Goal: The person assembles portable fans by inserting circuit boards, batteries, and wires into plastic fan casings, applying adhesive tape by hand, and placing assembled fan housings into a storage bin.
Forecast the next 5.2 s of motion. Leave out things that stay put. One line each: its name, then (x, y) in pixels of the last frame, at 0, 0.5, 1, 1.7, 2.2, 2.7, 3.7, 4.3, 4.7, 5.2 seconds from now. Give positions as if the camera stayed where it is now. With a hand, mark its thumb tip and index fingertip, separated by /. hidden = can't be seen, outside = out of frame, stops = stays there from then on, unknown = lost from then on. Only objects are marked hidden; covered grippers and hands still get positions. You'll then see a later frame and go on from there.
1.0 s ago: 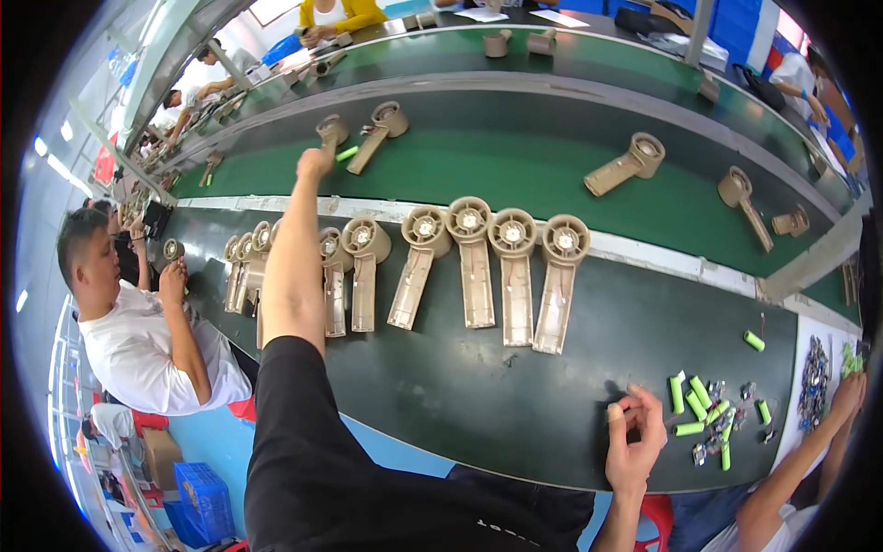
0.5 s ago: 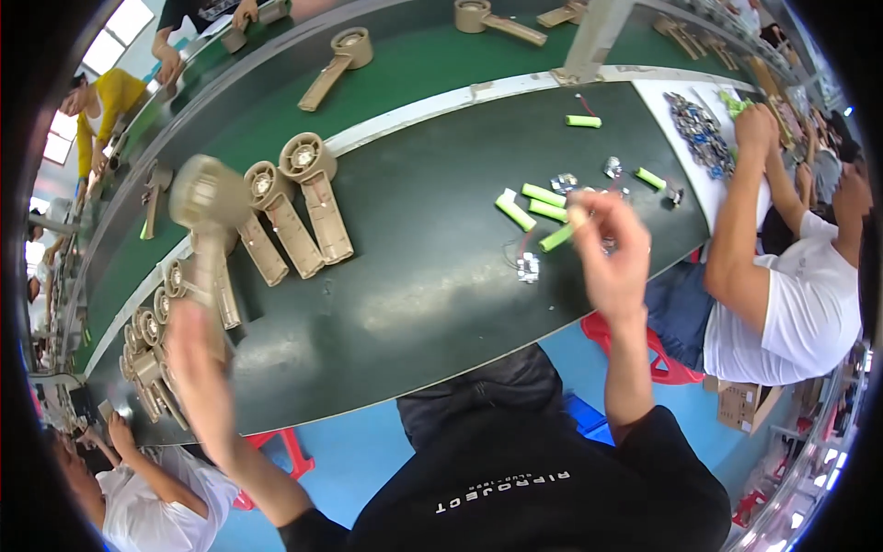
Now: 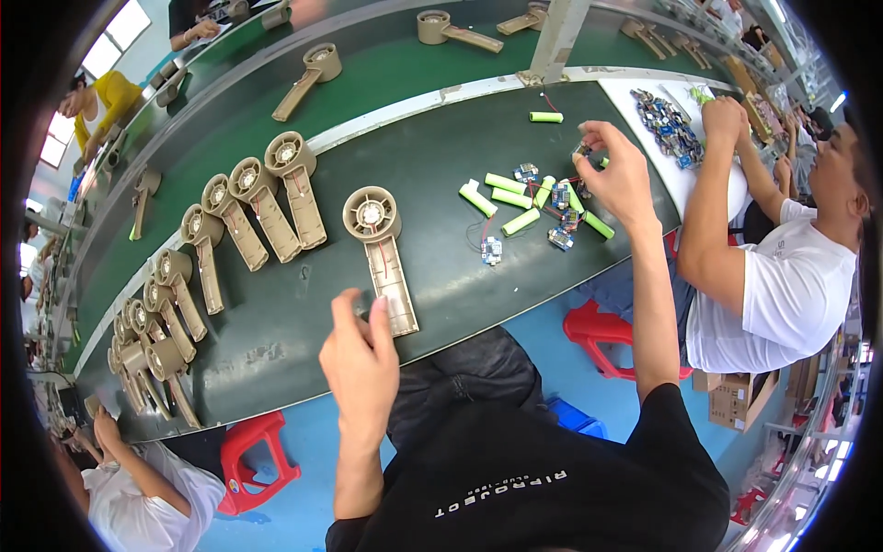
beige fan casing: (381, 253) (381, 253) (381, 253) (381, 253) (381, 253) (381, 253) (253, 94) (243, 113) stops
beige fan casing: (308, 80) (308, 80) (308, 80) (308, 80) (308, 80) (308, 80) (308, 80) (224, 133) (199, 156) (401, 279)
green battery with circuit board: (584, 157) (435, 228) (391, 255) (357, 277) (368, 275) (375, 272) (247, 141) (230, 152) stops
green battery with circuit board: (505, 184) (505, 184) (505, 184) (505, 184) (505, 184) (505, 184) (505, 184) (505, 184) (505, 184) (560, 175)
left hand: (374, 305)/(360, 297) (442, 255)/(420, 185) (384, 284)/(375, 277) (363, 283)/(359, 260) (370, 284)/(363, 254) (371, 285)/(368, 257) (255, 99)/(245, 87) (219, 130)/(220, 103) (192, 138)/(164, 113) (403, 252)/(371, 195)
right hand: (581, 159)/(583, 130) (458, 235)/(470, 180) (417, 270)/(400, 252) (387, 261)/(384, 250) (389, 261)/(385, 253) (393, 263)/(387, 255) (420, 246)/(410, 214) (420, 257)/(409, 226) (585, 178)/(582, 169) (571, 181)/(580, 155)

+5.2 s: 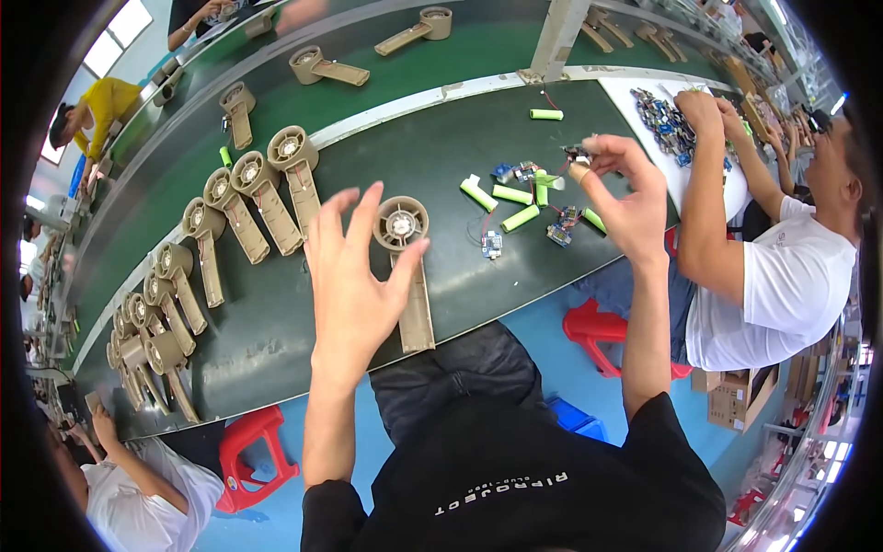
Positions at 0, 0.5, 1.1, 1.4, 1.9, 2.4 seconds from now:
green battery with circuit board: (563, 168) (347, 261) (382, 280) (386, 269) (404, 270) (405, 268)
left hand: (407, 243)/(376, 185) (363, 271)/(366, 232) (394, 282)/(387, 274) (391, 284)/(382, 254) (396, 286)/(393, 254) (402, 286)/(394, 254)
right hand: (574, 174)/(582, 149) (458, 250)/(448, 219) (416, 275)/(407, 265) (417, 268)/(416, 264) stops

